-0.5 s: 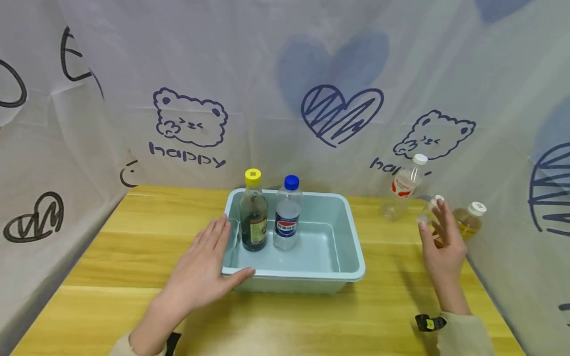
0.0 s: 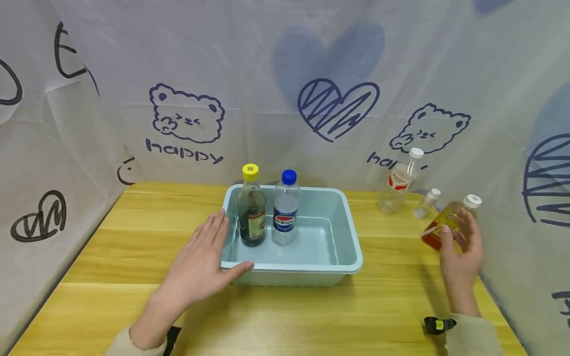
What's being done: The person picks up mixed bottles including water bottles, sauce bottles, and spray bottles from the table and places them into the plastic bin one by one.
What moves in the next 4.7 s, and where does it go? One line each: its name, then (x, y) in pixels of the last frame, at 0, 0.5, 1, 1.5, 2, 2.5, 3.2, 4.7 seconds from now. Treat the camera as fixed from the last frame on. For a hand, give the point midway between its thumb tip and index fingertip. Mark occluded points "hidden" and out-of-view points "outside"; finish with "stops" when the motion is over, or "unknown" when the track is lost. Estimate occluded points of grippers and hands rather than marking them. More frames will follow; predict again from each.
tea bottle with yellow and red label: (447, 224) (447, 224) (447, 224) (449, 224) (449, 223) (448, 224) (449, 216) (415, 196)
right hand: (444, 216) (463, 217) (461, 207) (453, 208) (450, 209) (450, 208) (452, 203) (415, 185)

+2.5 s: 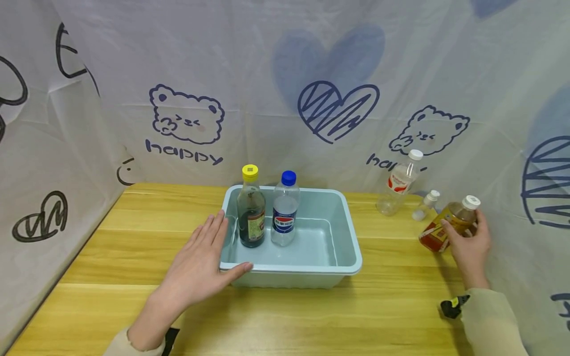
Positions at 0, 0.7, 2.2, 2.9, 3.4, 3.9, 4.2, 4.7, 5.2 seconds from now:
tea bottle with yellow and red label: (447, 225) (448, 217) (414, 198) (396, 190) (382, 186) (364, 184) (354, 187) (337, 194) (327, 201)
right hand: (450, 210) (451, 204) (415, 186) (401, 179) (389, 173) (371, 172) (360, 175) (340, 184) (328, 191)

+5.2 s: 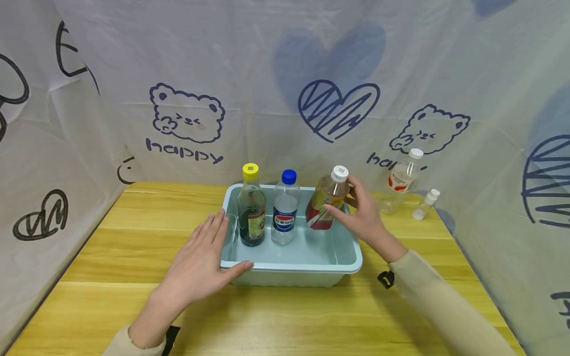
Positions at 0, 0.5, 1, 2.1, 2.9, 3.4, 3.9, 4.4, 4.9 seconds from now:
tea bottle with yellow and red label: (327, 200) (323, 204) (318, 209) (316, 215) (311, 221) stops
right hand: (328, 190) (322, 194) (317, 197) (313, 200) (310, 207) (309, 208) (309, 205) (320, 196) (344, 192)

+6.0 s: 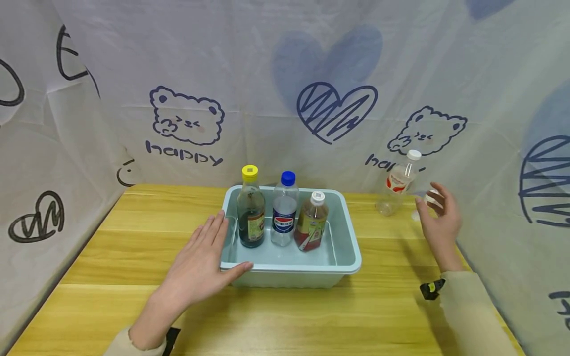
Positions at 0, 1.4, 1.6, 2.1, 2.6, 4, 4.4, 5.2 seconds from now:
right hand: (416, 189) (428, 189) (426, 190) (424, 192) (423, 193) (427, 200) (428, 199) (421, 188)

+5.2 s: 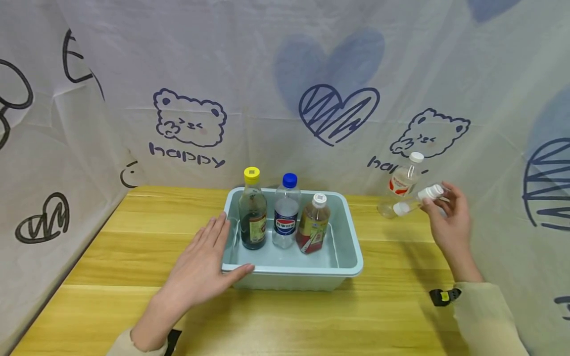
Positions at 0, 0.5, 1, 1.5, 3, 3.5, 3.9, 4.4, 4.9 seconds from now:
small clear bottle with white cap: (418, 200) (407, 197) (390, 196) (370, 202) (304, 228) (286, 233) (270, 240) (259, 248) (255, 251)
right hand: (424, 191) (413, 186) (397, 186) (375, 192) (306, 218) (288, 224) (273, 231) (258, 237) (254, 240)

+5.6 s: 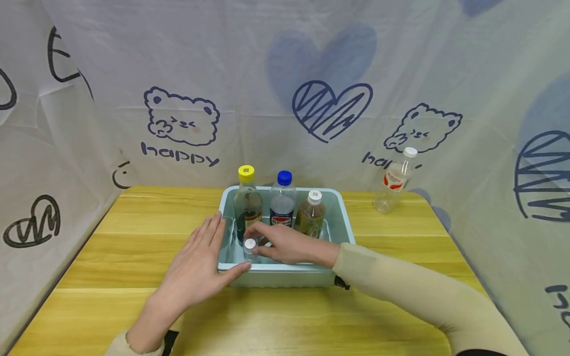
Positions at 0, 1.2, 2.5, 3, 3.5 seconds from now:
right hand: (249, 241) (249, 234) (308, 197) (342, 188) (375, 182)

